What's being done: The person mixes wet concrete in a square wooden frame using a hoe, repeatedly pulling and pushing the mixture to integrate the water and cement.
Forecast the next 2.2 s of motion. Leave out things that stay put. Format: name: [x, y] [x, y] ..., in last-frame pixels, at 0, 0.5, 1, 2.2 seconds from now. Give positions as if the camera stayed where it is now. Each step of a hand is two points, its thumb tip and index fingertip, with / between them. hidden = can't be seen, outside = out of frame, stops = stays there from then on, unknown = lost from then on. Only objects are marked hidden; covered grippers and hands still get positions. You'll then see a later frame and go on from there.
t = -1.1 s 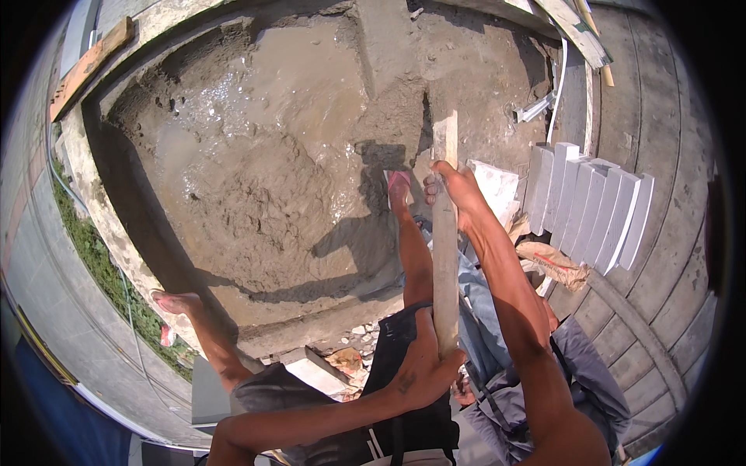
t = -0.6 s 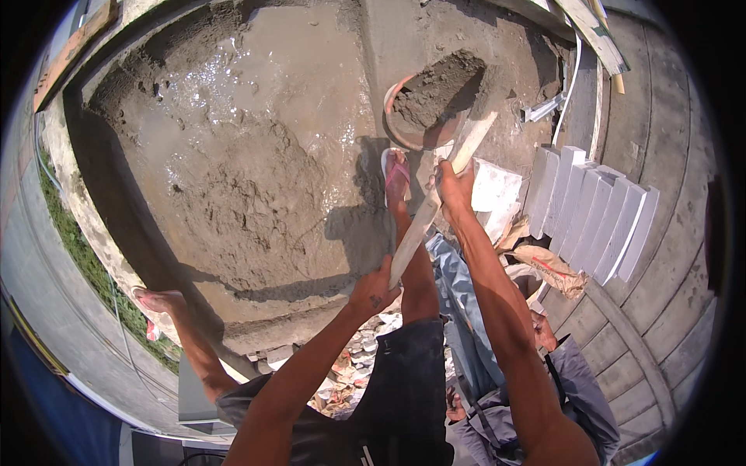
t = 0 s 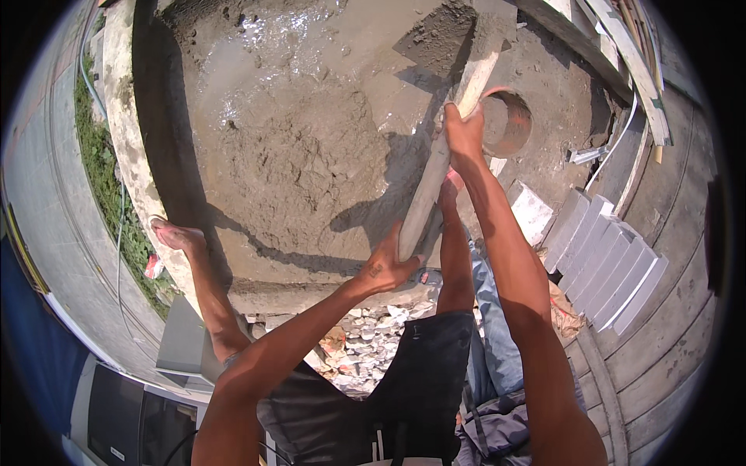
wooden-handled hoe: [462, 107] [349, 217] [462, 222] [505, 175]
left hand: [419, 255]/[408, 223] [362, 304]/[352, 296] [519, 366]/[490, 357] [406, 306]/[403, 274]
right hand: [445, 102]/[459, 97] [341, 198]/[345, 203] [445, 196]/[444, 199] [478, 183]/[491, 169]

